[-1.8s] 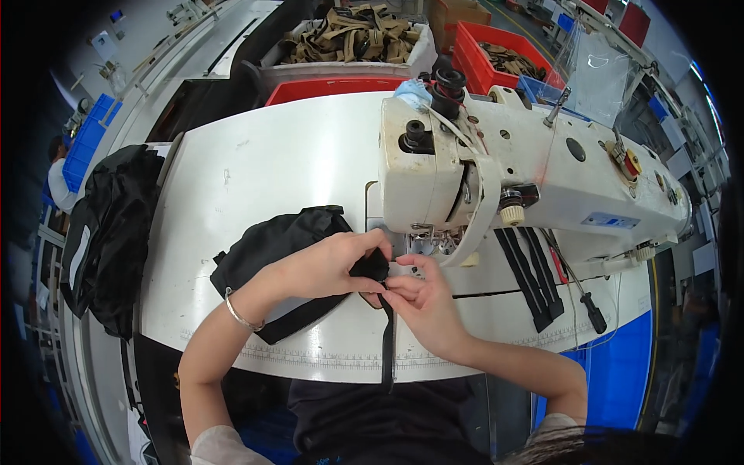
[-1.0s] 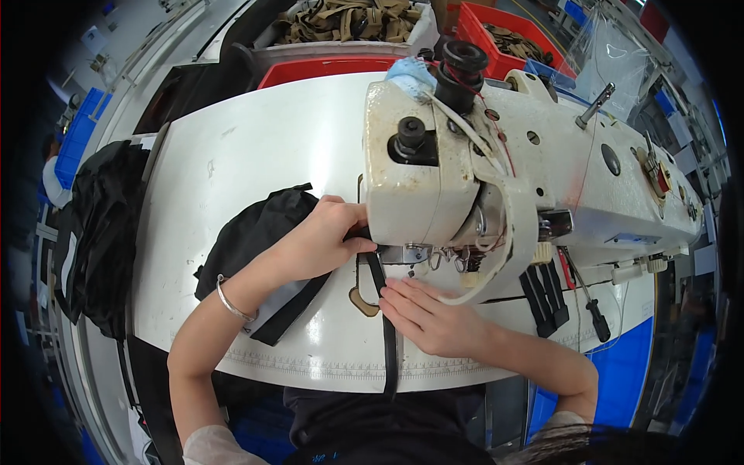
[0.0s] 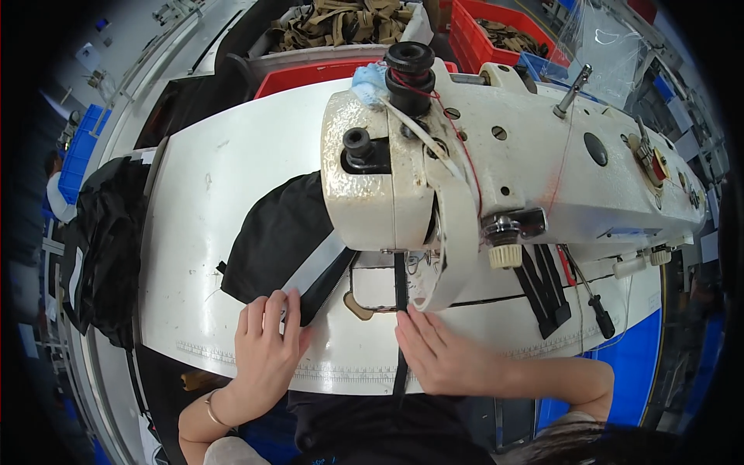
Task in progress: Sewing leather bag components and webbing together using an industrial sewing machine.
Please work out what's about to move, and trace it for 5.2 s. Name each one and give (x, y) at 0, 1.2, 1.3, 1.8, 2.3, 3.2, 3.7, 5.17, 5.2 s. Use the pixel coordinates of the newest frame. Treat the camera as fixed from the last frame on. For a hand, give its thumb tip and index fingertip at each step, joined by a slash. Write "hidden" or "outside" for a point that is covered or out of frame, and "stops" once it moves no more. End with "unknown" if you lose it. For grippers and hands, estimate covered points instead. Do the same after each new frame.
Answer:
black fabric bag piece with pale stripe: (286, 244) (290, 270) (286, 276) (293, 263) (269, 273) (267, 305) (268, 302) (265, 260) (264, 261)
black zipper tape strip: (402, 320) (409, 374) (408, 376) (402, 317) (400, 392) (392, 354) (394, 349) (389, 333) (389, 335)
left hand: (302, 330)/(301, 305) (337, 300)/(330, 269) (347, 299)/(352, 274) (378, 273)/(369, 249) (349, 299)/(363, 275) (368, 300)/(371, 290) (372, 306)/(372, 287) (368, 299)/(384, 278) (368, 300)/(384, 278)
right hand: (422, 355)/(409, 328) (359, 310)/(374, 282) (356, 324)/(366, 285) (407, 394)/(381, 361) (420, 308)/(415, 300) (411, 320)/(415, 319) (417, 315)/(422, 313) (410, 302)/(403, 289) (411, 301)/(405, 287)

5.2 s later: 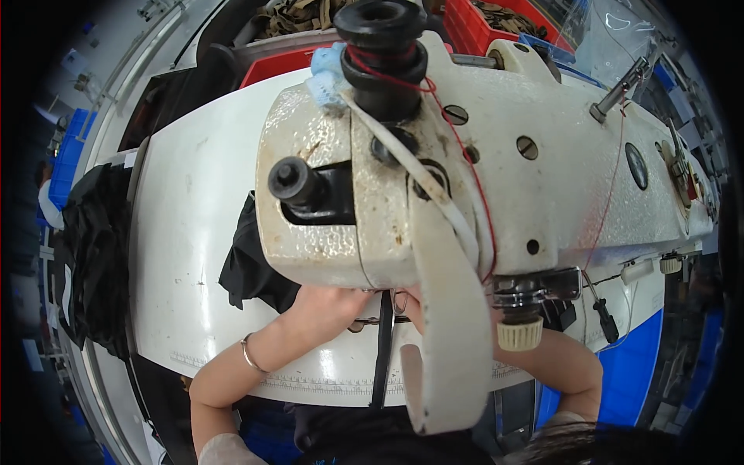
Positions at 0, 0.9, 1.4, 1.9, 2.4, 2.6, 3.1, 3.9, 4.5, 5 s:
black fabric bag piece with pale stripe: (250, 267) (256, 267) (266, 258) (271, 260) (270, 254) (271, 254) (273, 248) (276, 257) (271, 299) (274, 301)
left hand: (362, 304)/(379, 281) (366, 298)/(381, 281) (368, 301)/(383, 283) (374, 310)/(384, 293) (366, 292)/(380, 275) (364, 293)/(376, 277) (367, 286)/(374, 267) (358, 273)/(365, 258) (367, 322)/(385, 300) (371, 322)/(392, 301)
right hand: (408, 306)/(401, 292) (415, 318)/(401, 293) (435, 294)/(409, 283) (433, 308)/(410, 290) (407, 316)/(391, 291) (412, 302)/(390, 280) (438, 297)/(421, 284) (420, 308)/(401, 296) (414, 329)/(414, 321) (426, 330)/(424, 324)

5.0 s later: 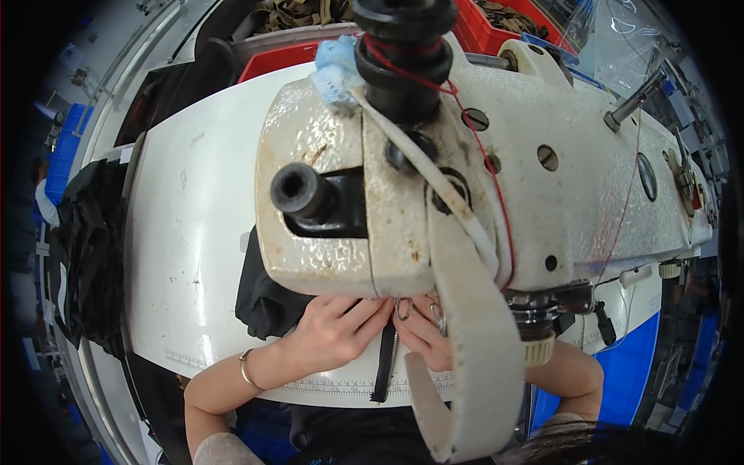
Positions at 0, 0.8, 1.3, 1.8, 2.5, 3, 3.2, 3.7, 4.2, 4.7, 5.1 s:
black fabric bag piece with pale stripe: (267, 305) (257, 288) (257, 299) (255, 296) (281, 276) (341, 318) (339, 321) (319, 307) (338, 321) stops
black zipper tape strip: (386, 355) (388, 338) (377, 343) (380, 338) (383, 340) (390, 322) (389, 326) (392, 315) (395, 328) (396, 342) (395, 323)
left hand: (365, 324)/(386, 303) (359, 290)/(370, 274) (354, 307)/(374, 288) (356, 306)/(375, 287) (364, 330)/(374, 309) (354, 405)/(360, 394) (354, 404)/(365, 397) (281, 310)/(288, 304) (370, 390)/(379, 379) (373, 392)/(386, 378) (372, 391)/(386, 377)
right hand: (420, 331)/(417, 324) (417, 317)/(398, 305) (424, 325)/(420, 319) (404, 317)/(391, 309) (412, 333)/(400, 317) (411, 384)/(400, 377) (411, 394)/(401, 381) (416, 388)/(407, 375) (418, 394)/(408, 376) stops

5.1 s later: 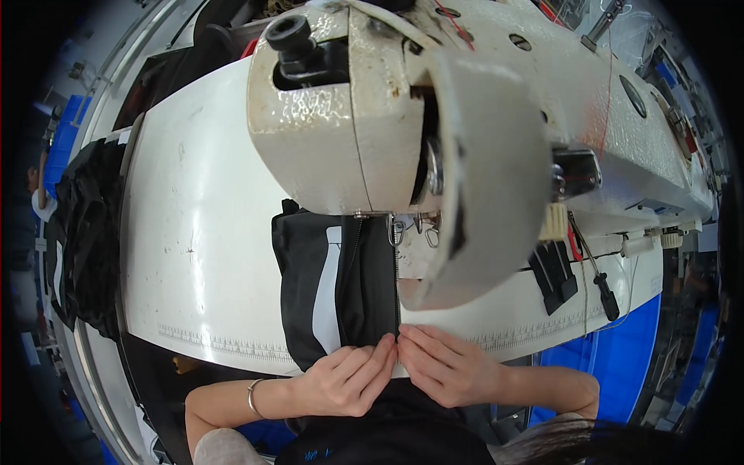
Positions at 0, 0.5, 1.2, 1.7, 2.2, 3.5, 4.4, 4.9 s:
black fabric bag piece with pale stripe: (337, 285) (327, 271) (299, 276) (284, 279) (285, 276) (291, 249) (314, 200) (277, 204)
black zipper tape strip: (396, 291) (397, 270) hidden hidden hidden hidden (398, 278) (401, 278)
left hand: (370, 364)/(385, 348) (370, 319)/(387, 292) (345, 251)/(350, 230) (348, 300)/(363, 274) (345, 303)/(364, 279) (358, 282)/(377, 253) (296, 160)/(301, 170) (357, 234)/(361, 205)
right hand: (422, 367)/(411, 351) (422, 322)/(406, 302) (426, 283)/(430, 280) (418, 282)/(409, 272) (424, 283)/(411, 270) (406, 280)/(414, 267) (433, 351)/(418, 342) (410, 272)/(395, 260)

